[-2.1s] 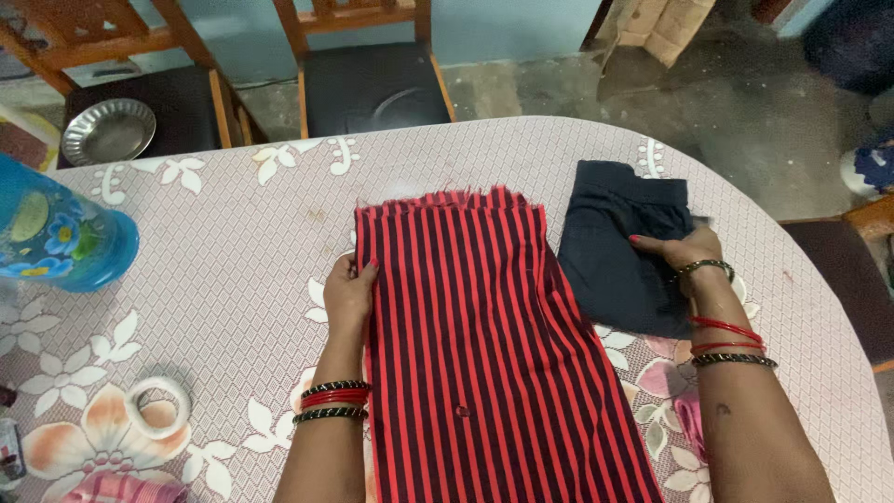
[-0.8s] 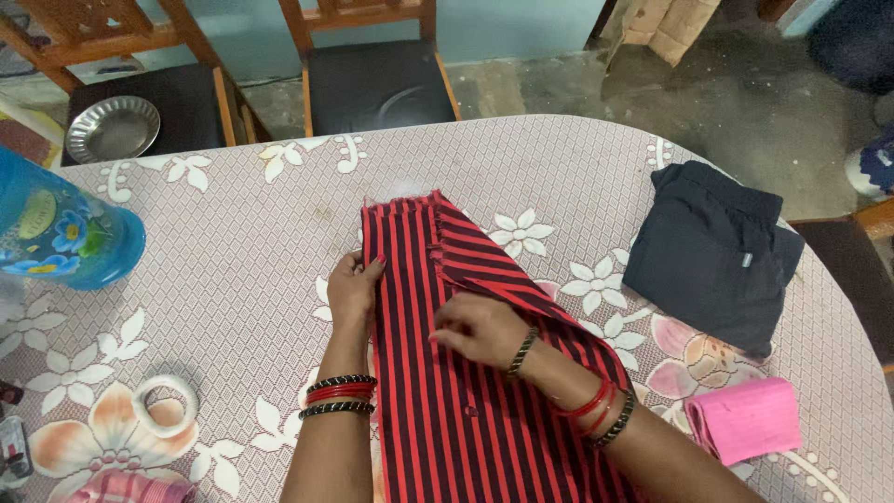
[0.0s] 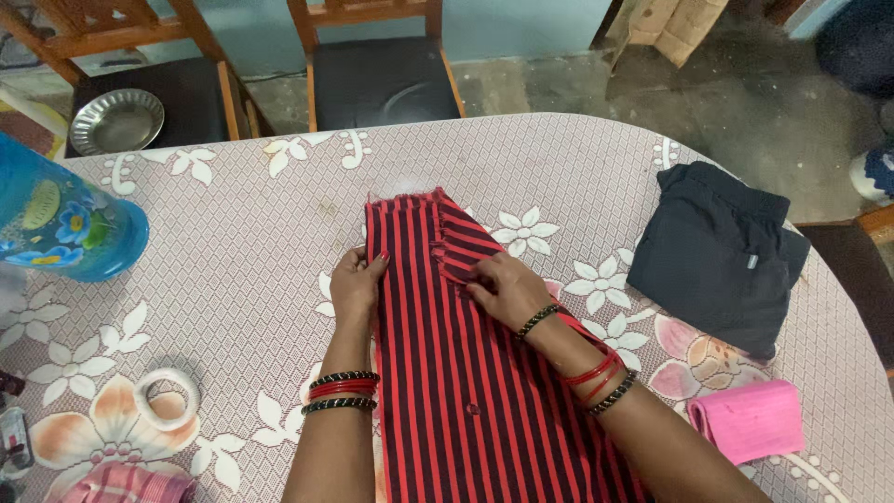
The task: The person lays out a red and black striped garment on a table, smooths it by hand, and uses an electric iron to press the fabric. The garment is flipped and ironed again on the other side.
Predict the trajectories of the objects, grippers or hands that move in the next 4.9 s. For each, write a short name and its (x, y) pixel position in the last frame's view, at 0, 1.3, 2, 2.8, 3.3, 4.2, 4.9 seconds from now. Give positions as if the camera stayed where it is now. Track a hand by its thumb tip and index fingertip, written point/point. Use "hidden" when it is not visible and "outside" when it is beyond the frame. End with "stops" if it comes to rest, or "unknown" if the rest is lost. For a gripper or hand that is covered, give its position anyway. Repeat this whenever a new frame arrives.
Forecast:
red and black striped garment: (482, 384) (493, 364) (499, 365) (492, 374) (489, 370) (488, 370) (484, 382)
left hand: (384, 257)/(380, 252) (437, 270)/(427, 247) (365, 209)/(364, 214) (394, 231)/(377, 205) (408, 219)/(401, 208) (411, 223)/(403, 211) (562, 467)/(564, 405)
right hand: (469, 289)/(478, 277) (556, 210)/(555, 205) (544, 204)/(545, 191) (533, 314)/(532, 288) (542, 314)/(535, 291) (549, 308)/(552, 275) (562, 311)/(565, 270)

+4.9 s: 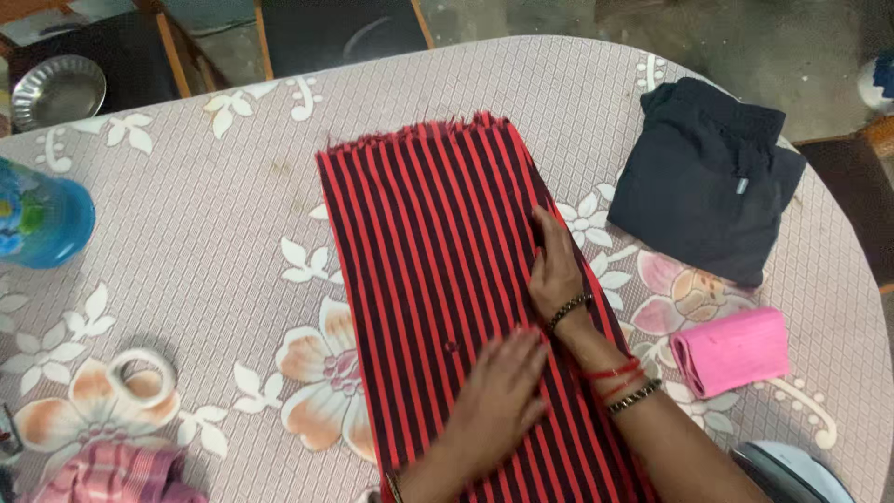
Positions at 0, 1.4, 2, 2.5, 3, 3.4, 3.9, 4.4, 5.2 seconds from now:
red and black striped garment: (465, 328) (486, 348) (513, 370) outside outside outside (530, 471) outside outside
left hand: (546, 404)/(545, 345) (470, 351)/(442, 300) outside/(537, 440) outside outside outside outside/(389, 500) outside outside
right hand: (543, 252)/(543, 208) (481, 323)/(485, 268) (556, 449)/(549, 383) outside outside (748, 493)/(725, 461) (705, 403)/(687, 380) outside outside

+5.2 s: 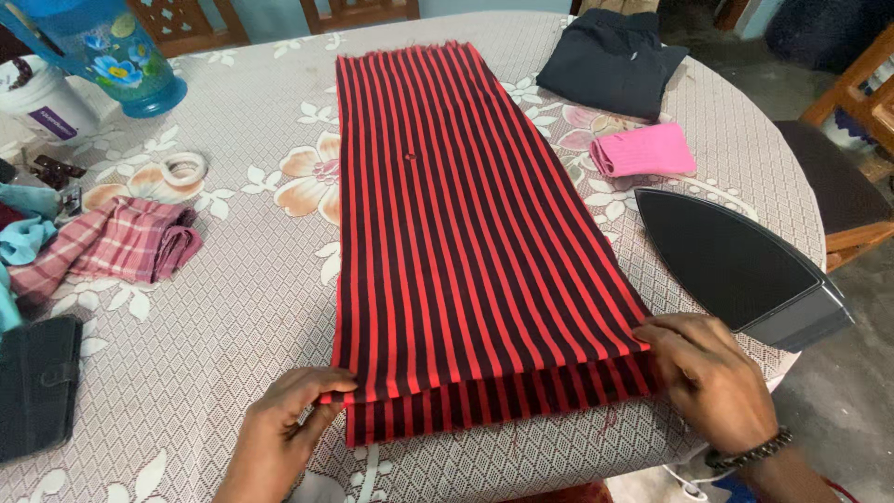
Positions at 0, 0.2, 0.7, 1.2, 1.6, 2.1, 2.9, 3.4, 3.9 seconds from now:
left hand: (343, 407)/(353, 386) (353, 419)/(366, 396) (477, 330)/(472, 280) (438, 341)/(401, 287) (416, 326)/(384, 273) (420, 305)/(398, 263) (376, 282)/(343, 268) (363, 281)/(344, 260) (409, 288)/(401, 255)
right hand: (661, 358)/(643, 329) (646, 361)/(629, 341) (493, 317)/(496, 262) (552, 318)/(578, 263) (534, 301)/(555, 244) (530, 290)/(548, 242) (570, 246)/(597, 227) (581, 245)/(588, 200) (766, 204)/(757, 195)

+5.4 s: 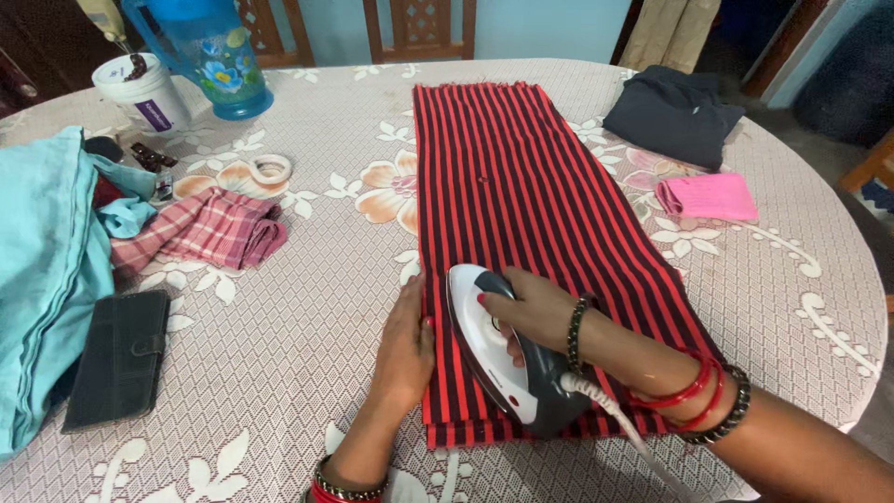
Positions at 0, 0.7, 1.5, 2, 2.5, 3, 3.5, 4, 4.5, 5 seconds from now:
white and grey electric iron: (514, 347) (639, 340) (709, 327) (646, 370) (541, 366) (521, 385) (511, 319) (628, 302) (671, 280) (681, 331)
left hand: (425, 322)/(419, 275) (420, 342)/(441, 293) (428, 336)/(436, 293) (423, 336)/(427, 287) (406, 317)/(408, 284) (383, 306)/(384, 285) (395, 313)/(392, 285) (502, 292)/(485, 260) (480, 290)/(452, 260) (493, 300)/(476, 268)
right hand: (482, 300)/(497, 309) (613, 283)/(632, 294) (689, 272)/(695, 282) (643, 360)/(631, 350) (542, 364)/(538, 360) (519, 378)/(513, 375) (491, 293)/(491, 285) (613, 270)/(612, 264) (656, 246)/(656, 243) (667, 305)/(672, 303)

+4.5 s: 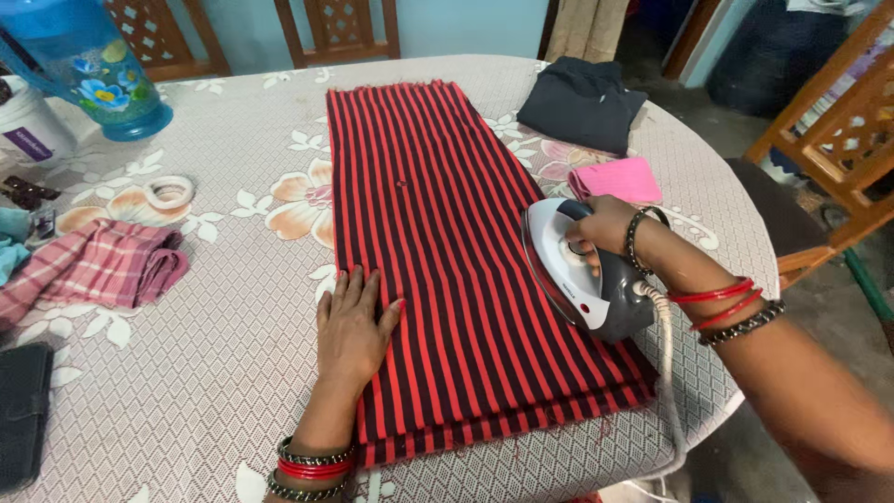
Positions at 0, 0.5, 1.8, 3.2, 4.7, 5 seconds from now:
white and grey electric iron: (584, 268) (595, 317) (414, 275) (560, 231) (453, 373) (497, 398)
left hand: (401, 301)/(372, 272) (415, 309)/(396, 278) (383, 324)/(313, 287) (412, 309)/(368, 276) (349, 286)/(355, 267) (392, 309)/(402, 287)
right hand: (567, 236)/(568, 233) (579, 294)/(584, 291) (412, 263)/(412, 261) (551, 207)/(558, 207) (457, 376)/(453, 368) (494, 392)/(482, 378)

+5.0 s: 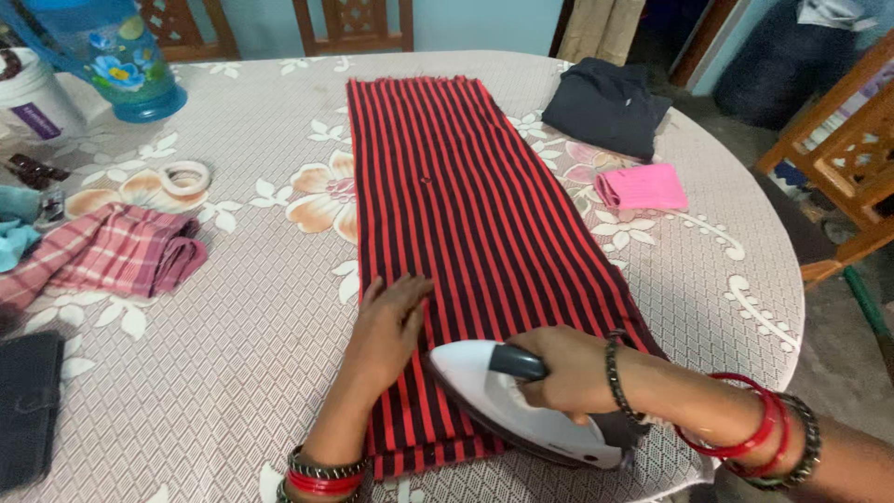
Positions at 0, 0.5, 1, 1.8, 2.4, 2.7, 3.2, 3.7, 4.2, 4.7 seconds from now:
white and grey electric iron: (531, 402) (617, 317) (601, 271) (532, 240) (587, 220) (601, 236) (654, 317) (593, 303) (538, 347) (472, 390)
left hand: (421, 305)/(430, 283) (440, 316)/(431, 278) (433, 307)/(409, 276) (426, 302)/(393, 268) (427, 302)/(394, 271) (427, 304)/(396, 271) (425, 306)/(394, 273) (406, 297)/(395, 270) (372, 287)/(372, 261) (356, 285)/(357, 257)
right hand: (529, 397)/(514, 381) (612, 290)/(609, 280) (592, 250)/(590, 247) (521, 216)/(518, 211) (580, 193)/(586, 196) (594, 211)/(600, 214) (645, 293)/(642, 285) (584, 284)/(583, 264) (538, 337)/(525, 317) (475, 387)/(466, 372)

